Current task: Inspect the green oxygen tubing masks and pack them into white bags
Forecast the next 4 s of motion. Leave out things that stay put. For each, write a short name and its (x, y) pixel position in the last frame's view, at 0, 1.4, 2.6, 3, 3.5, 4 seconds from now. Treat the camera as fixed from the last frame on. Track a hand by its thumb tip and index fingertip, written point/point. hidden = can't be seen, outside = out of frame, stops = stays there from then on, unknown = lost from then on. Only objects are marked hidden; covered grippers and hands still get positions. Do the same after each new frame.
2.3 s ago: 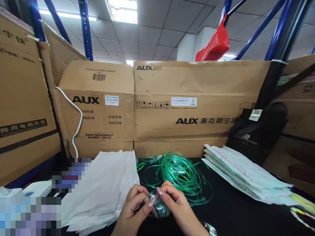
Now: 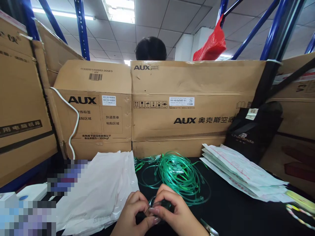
clear oxygen mask: (157, 208) (162, 218) (162, 218) stops
left hand: (158, 216)/(151, 222) (159, 214)/(156, 216) (155, 211)/(148, 221) (157, 214)/(147, 219) (157, 215)/(148, 221) (158, 218)/(152, 224)
right hand: (152, 207)/(155, 209) (156, 198)/(162, 208) (158, 196)/(160, 203) (159, 197)/(161, 209) (159, 204)/(161, 214) (158, 201)/(162, 213)

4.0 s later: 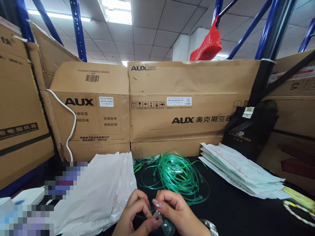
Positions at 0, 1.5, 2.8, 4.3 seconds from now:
clear oxygen mask: (162, 221) (161, 218) (158, 209) (156, 218)
left hand: (157, 219)/(151, 225) (151, 203)/(158, 216) (155, 211)/(156, 202) (143, 197)/(149, 217)
right hand: (156, 202)/(161, 213) (154, 191)/(157, 203) (155, 191)/(158, 197) (159, 208)/(162, 210)

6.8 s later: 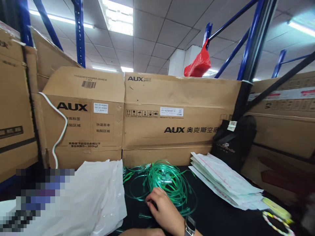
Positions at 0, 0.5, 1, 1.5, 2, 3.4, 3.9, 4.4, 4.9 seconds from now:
clear oxygen mask: hidden (136, 235) (125, 177) (120, 176) (128, 181) (134, 189) (136, 191) (134, 190) (133, 188)
green elastic strap: hidden hidden (148, 166) (158, 171) (150, 190) (144, 196) (148, 199) (155, 200) (155, 205)
right hand: (151, 201)/(147, 203) (145, 195)/(139, 196) (133, 176)/(130, 178) (162, 178)/(164, 175) (154, 189)/(155, 188) (152, 187)/(149, 181) (164, 176)/(166, 168) (157, 179)/(153, 177) (153, 182)/(150, 180)

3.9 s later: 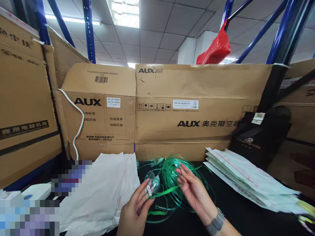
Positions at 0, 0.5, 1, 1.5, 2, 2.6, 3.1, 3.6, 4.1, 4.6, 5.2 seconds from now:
clear oxygen mask: (152, 184) (150, 183) (150, 181) (153, 193) (154, 195) (154, 195) (155, 195) (155, 196) (156, 197) (156, 200) (156, 200)
green elastic strap: (165, 192) (172, 194) (173, 199) (179, 213) (178, 203) (176, 203) (176, 203) (175, 204) (176, 207) stops
left hand: (152, 198)/(147, 181) (145, 185)/(144, 175) (145, 185)/(145, 177) (150, 190)/(151, 185) (151, 192)/(152, 187) (151, 192)/(152, 187) (151, 194)/(152, 187) (152, 193)/(153, 188) (153, 195)/(154, 189) stops
right hand: (181, 171)/(182, 163) (174, 173)/(169, 172) (170, 176)/(166, 174) (164, 188)/(163, 189) (164, 195)/(161, 196) (164, 196)/(161, 197) (165, 195)/(162, 196) (165, 196)/(162, 197) (165, 199)/(160, 198) stops

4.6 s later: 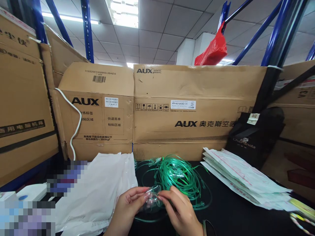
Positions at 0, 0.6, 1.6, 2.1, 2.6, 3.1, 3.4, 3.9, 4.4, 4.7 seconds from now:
clear oxygen mask: (153, 199) (152, 199) (153, 200) (156, 206) (157, 206) (159, 212) (161, 215) (161, 218) (131, 172) (141, 178)
green elastic strap: (172, 206) (173, 207) (173, 206) (174, 210) (177, 219) (177, 219) (178, 221) (175, 216) (138, 197) (148, 204)
left hand: (149, 193)/(151, 189) (149, 193)/(150, 190) (150, 194)/(151, 191) (154, 199)/(155, 196) (154, 199)/(154, 195) (157, 203)/(149, 189) (158, 206)/(150, 190) (160, 209)/(154, 193) (129, 170)/(127, 167) (139, 182)/(138, 171)
right hand: (163, 198)/(158, 196) (164, 198)/(159, 196) (163, 197)/(159, 195) (165, 200)/(161, 197) (161, 185)/(160, 188) (156, 195)/(159, 199) (157, 192)/(162, 201) (163, 181)/(167, 191) (156, 205)/(150, 187) (144, 220)/(141, 206)

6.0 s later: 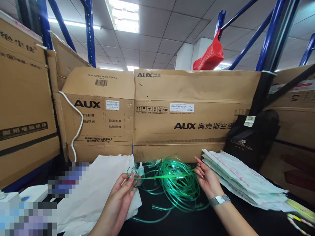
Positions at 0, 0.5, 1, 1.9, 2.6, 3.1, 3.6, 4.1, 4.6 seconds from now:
clear oxygen mask: (136, 178) (140, 187) (147, 200) (154, 206) (151, 199) (153, 204) (151, 200) (150, 201) (151, 207)
green elastic strap: (165, 176) (162, 212) (179, 215) (172, 216) (159, 223) (158, 220) (159, 222) (160, 227) (164, 230)
left hand: (133, 177)/(131, 176) (134, 181)/(136, 176) (142, 187)/(145, 185) (153, 192)/(151, 197) (149, 189)/(151, 197) (153, 195)/(152, 197) (150, 191)/(150, 195) (152, 193)/(152, 193) (153, 198)/(155, 195)
right hand: (197, 162)/(198, 158) (176, 168)/(173, 162) (170, 175)/(164, 169) (157, 188)/(158, 195) (162, 179)/(157, 180) (160, 184)/(158, 182) (164, 175)/(162, 182) (162, 188)/(160, 192) (165, 202)/(160, 200)

